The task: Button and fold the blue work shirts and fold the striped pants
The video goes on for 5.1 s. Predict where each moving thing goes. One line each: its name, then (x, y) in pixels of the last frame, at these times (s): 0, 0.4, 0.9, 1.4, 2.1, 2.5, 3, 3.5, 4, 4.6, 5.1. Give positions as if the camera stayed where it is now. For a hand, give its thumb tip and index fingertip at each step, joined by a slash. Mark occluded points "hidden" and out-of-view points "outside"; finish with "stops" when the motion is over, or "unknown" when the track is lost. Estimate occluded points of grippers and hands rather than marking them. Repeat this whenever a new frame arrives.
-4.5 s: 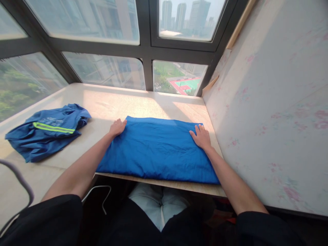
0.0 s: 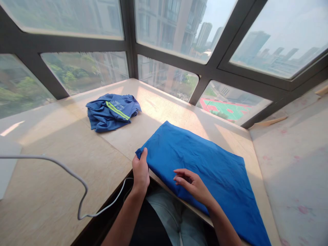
bright blue CEVA work shirt: (202, 166) (202, 174) (211, 171) (214, 178) (199, 172) (194, 158) (192, 156) (191, 163) (190, 164) (192, 166) (194, 169)
left hand: (146, 148)/(147, 146) (183, 172)/(187, 155) (218, 207)/(242, 189) (244, 219)/(254, 204) (177, 152)/(171, 152) (179, 129)/(178, 124) (217, 193)/(232, 190) (205, 207)/(221, 207) (205, 210)/(219, 212) (209, 231)/(220, 219) (168, 177)/(171, 161)
right hand: (177, 176)/(173, 171) (166, 127)/(172, 130) (212, 145)/(212, 143) (230, 160)/(231, 162) (198, 130)/(199, 133) (193, 103)/(196, 102) (214, 135)/(214, 135) (218, 154)/(217, 151) (220, 156)/(222, 151) (200, 161)/(206, 150) (199, 163)/(203, 153)

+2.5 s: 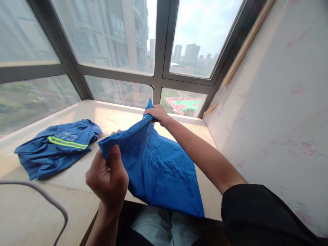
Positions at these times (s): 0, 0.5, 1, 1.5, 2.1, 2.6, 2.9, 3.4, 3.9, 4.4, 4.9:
bright blue CEVA work shirt: (156, 164) (163, 161) (167, 167) (168, 168) (168, 168) (169, 171) (171, 172) (170, 174) stops
left hand: (118, 149)/(120, 144) (181, 187)/(191, 177) (182, 203)/(193, 196) (184, 206)/(195, 200) (190, 223)/(196, 207) (145, 193)/(143, 175) (134, 196)/(143, 183) (138, 198)/(139, 183) (137, 203)/(148, 192) (148, 156)/(147, 158) (160, 144)/(157, 148)
right hand: (145, 114)/(146, 114) (172, 135)/(174, 135) (183, 150)/(183, 146) (186, 150)/(186, 145) (172, 161)/(174, 149) (172, 164)/(174, 153) (174, 165)/(175, 153) (175, 168)/(175, 155) stops

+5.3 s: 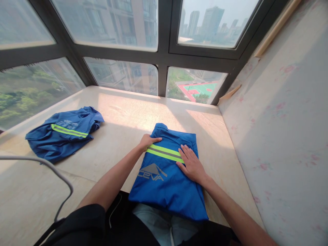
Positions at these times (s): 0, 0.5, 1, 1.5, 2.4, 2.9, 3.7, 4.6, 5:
bright blue CEVA work shirt: (171, 171) (171, 172) (170, 174) (173, 172) (174, 176) (194, 167) (212, 163) (217, 161) (215, 163)
left hand: (164, 139)/(158, 141) (152, 150)/(148, 154) (154, 157)/(148, 157) (150, 165)/(148, 173) (151, 200)/(149, 197) (172, 194)/(169, 186) (186, 174)/(179, 168) (209, 189)/(205, 163) (211, 185)/(202, 161)
right hand: (177, 162)/(177, 149) (177, 163)/(176, 150) (178, 164)/(177, 150) (179, 161)/(179, 148) (181, 162)/(180, 149) (196, 155)/(195, 144) (211, 172)/(213, 160) (229, 174)/(228, 165) (227, 173)/(227, 164)

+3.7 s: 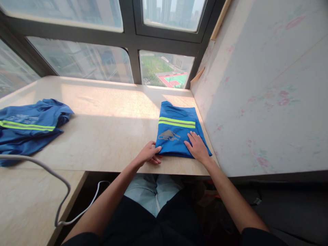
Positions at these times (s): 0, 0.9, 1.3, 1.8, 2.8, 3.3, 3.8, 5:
dark blue work shirt with Chinese lettering: (30, 128) (30, 128) (30, 128) (30, 128) (30, 128) (10, 132) (95, 138) (130, 149)
left hand: (163, 147)/(158, 145) (183, 155)/(180, 137) (184, 151)/(177, 136) (179, 148)/(176, 135) (61, 132)/(47, 123) (9, 114)/(24, 113) (105, 99)/(112, 107) (106, 148)/(94, 140)
right hand: (185, 142)/(186, 134) (198, 142)/(198, 136) (196, 142)/(197, 135) (199, 141)/(197, 137) (137, 153)/(137, 146) (142, 150)/(144, 145) (144, 151)/(142, 142) unknown

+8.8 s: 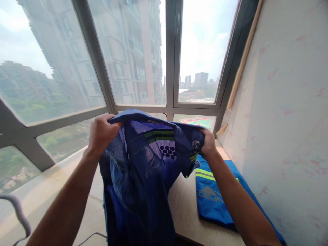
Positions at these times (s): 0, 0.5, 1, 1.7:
dark blue work shirt with Chinese lettering: (146, 171) (161, 156) (167, 185) (163, 192)
left hand: (124, 119)/(120, 124) (135, 89)/(130, 90) (156, 138)/(152, 142) (153, 144)/(151, 144)
right hand: (197, 129)/(197, 127) (227, 114)/(228, 115) (209, 142)/(209, 142) (192, 158)/(191, 158)

